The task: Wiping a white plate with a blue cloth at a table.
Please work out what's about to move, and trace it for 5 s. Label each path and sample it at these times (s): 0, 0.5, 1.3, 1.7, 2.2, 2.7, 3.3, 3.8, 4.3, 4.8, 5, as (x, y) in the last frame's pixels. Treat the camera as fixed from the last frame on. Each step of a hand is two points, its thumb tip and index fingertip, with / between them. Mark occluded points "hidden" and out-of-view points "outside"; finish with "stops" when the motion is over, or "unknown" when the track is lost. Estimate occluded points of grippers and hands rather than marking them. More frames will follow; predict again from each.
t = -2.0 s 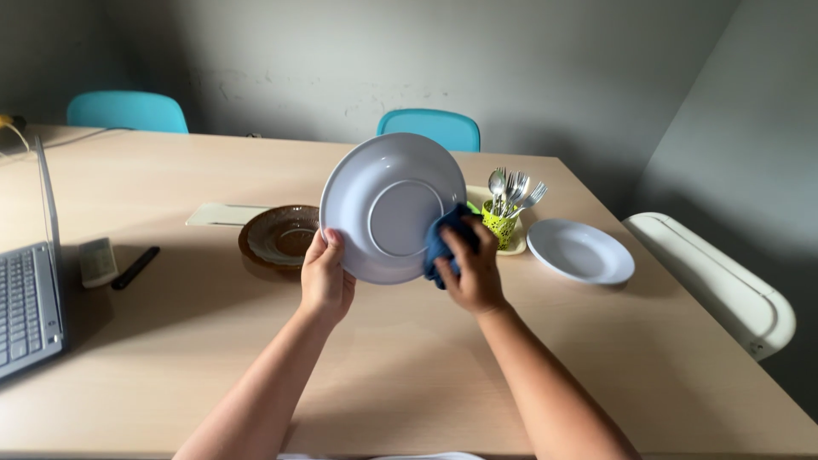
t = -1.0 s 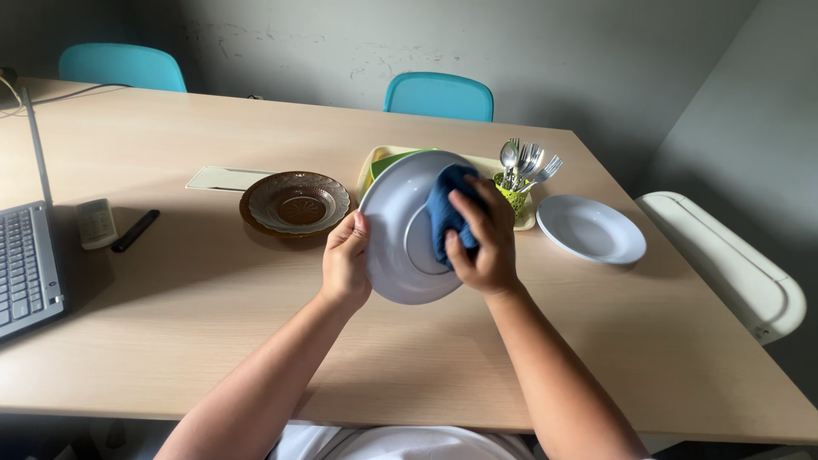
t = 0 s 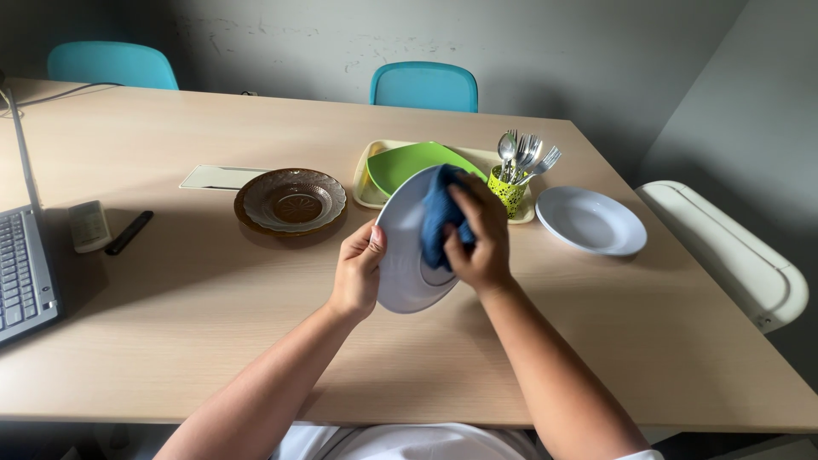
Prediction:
white plate: (422, 239) (413, 233) (424, 227) (419, 223) (427, 231) (381, 208) (441, 222) (443, 231) (397, 205) (385, 189) (394, 208)
blue cloth: (444, 217) (409, 231) (478, 208) (442, 221) (460, 220) (421, 239) (454, 220) (481, 211) (414, 241) (454, 228) (465, 231)
left hand: (377, 220)/(398, 232) (369, 215)/(386, 231) (383, 231)/(391, 252) (406, 246)/(405, 267) (390, 242)/(395, 267) (332, 205)/(336, 196) (417, 249)/(423, 256) (425, 255)/(418, 271) (349, 208)/(364, 217) (287, 177)/(308, 183) (301, 178)/(320, 189)
right hand: (446, 226)/(448, 187) (383, 271)/(386, 228) (478, 203)/(484, 176) (423, 240)/(434, 202) (452, 223)/(462, 186) (411, 245)/(414, 211) (437, 228)/(446, 192) (481, 203)/(484, 178) (397, 269)/(394, 232) (441, 234)/(452, 201) (455, 232)/(470, 193)

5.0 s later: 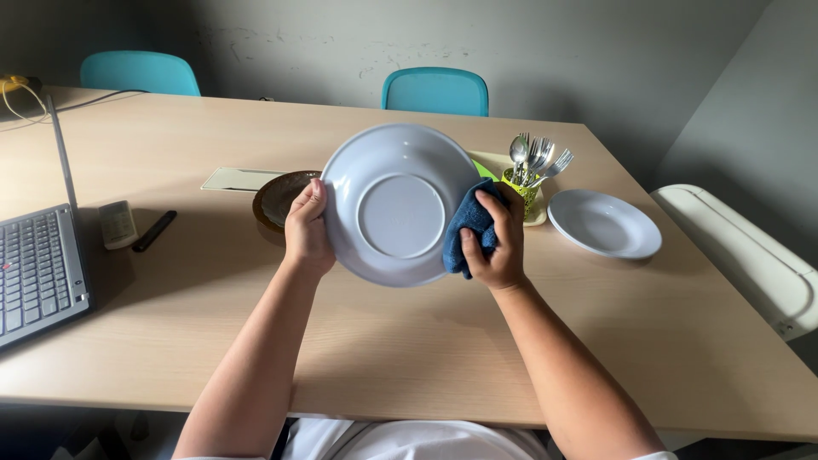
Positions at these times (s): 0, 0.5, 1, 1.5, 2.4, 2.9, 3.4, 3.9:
white plate: (400, 206) (409, 219) (412, 227) (421, 235) (446, 199) (430, 184) (425, 232) (423, 233)
blue cloth: (469, 226) (470, 227) (467, 223) (466, 216) (511, 208) (487, 221) stops
left hand: (311, 178)/(329, 188) (336, 186)/(348, 202) (356, 195)/(362, 220) (381, 206)/(383, 234) (396, 220)/(384, 202) (367, 205)/(370, 182) (379, 212)/(386, 217) (377, 204)/(381, 205)
right hand: (460, 227)/(473, 190) (464, 223)/(475, 186) (465, 216)/(474, 182) (463, 210)/(471, 178) (524, 181)/(520, 184) (500, 188)/(499, 193) (483, 198)/(486, 195) (482, 195)/(488, 190)

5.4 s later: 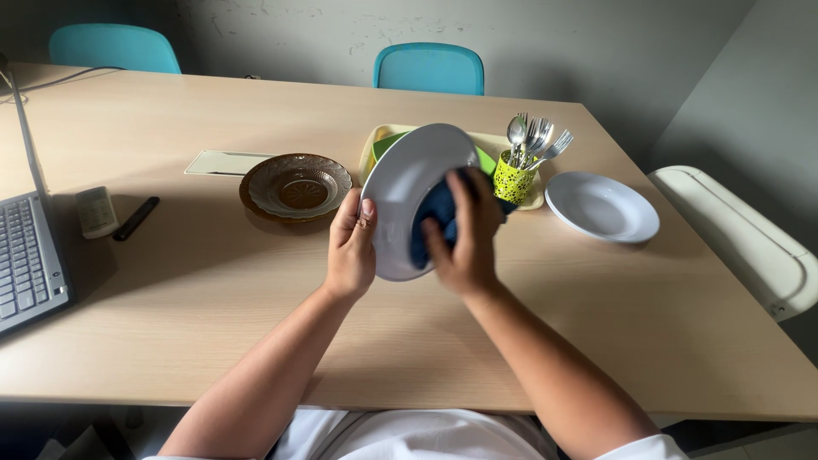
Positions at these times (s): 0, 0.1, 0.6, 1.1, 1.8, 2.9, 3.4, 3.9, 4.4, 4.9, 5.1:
white plate: (417, 201) (413, 202) (434, 224) (403, 190) (412, 208) (424, 223) (438, 240) (400, 190) (444, 240) (414, 212) (407, 202)
blue cloth: (445, 215) (427, 222) (464, 202) (411, 229) (485, 203) (410, 264) (462, 198) (386, 245) (452, 190) (419, 207) (451, 205)
left hand: (368, 200)/(386, 206) (364, 201)/(383, 204) (393, 216)/(409, 222) (338, 186)/(359, 196) (329, 181)/(346, 189) (371, 234)/(372, 176) (393, 261)/(411, 191) (348, 227)/(345, 154) (401, 261)/(415, 193) (371, 241)/(377, 164) (365, 238)/(361, 159)
right hand: (426, 222)/(446, 175) (399, 243)/(409, 194) (463, 194)/(484, 165) (391, 268)/(378, 242) (484, 201)/(501, 164) (403, 260)/(393, 236) (463, 194)/(477, 179) (413, 260)/(381, 231) (450, 216)/(466, 161) (435, 241)/(430, 183) (456, 228)/(459, 182)

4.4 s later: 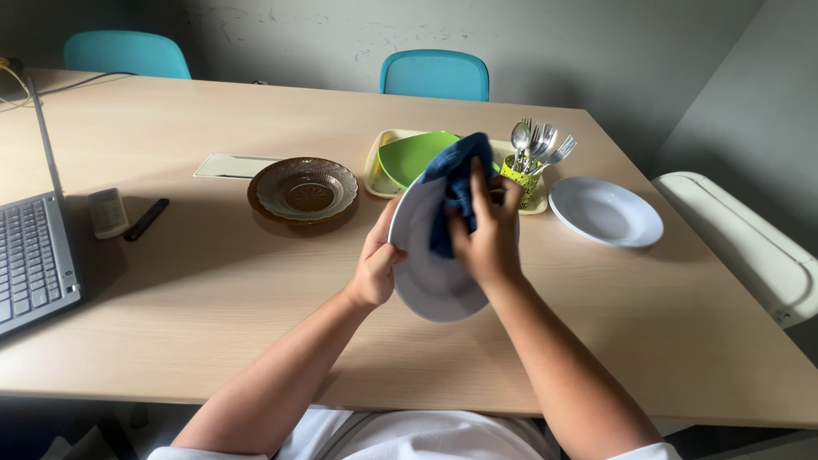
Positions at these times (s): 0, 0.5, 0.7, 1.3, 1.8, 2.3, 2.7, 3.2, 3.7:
white plate: (447, 240) (418, 212) (411, 202) (442, 232) (359, 132) (386, 146) (421, 185) (419, 194) (422, 187)
blue cloth: (456, 189) (423, 207) (454, 205) (429, 204) (512, 184) (458, 287) stops
left hand: (404, 260)/(418, 194) (375, 241)/(382, 165) (369, 237)/(366, 160) (399, 257)/(412, 189) (309, 201)/(291, 158) (342, 186)/(316, 159) (385, 196)/(357, 177) (421, 217)/(371, 187) (371, 208)/(359, 183)
right hand: (453, 216)/(469, 162) (438, 242)/(433, 184) (459, 229)/(462, 184) (439, 225)/(437, 188) (508, 185)/(532, 158) (458, 226)/(465, 235) (458, 269)/(443, 195) (443, 276)/(444, 191) (454, 257)/(449, 199)

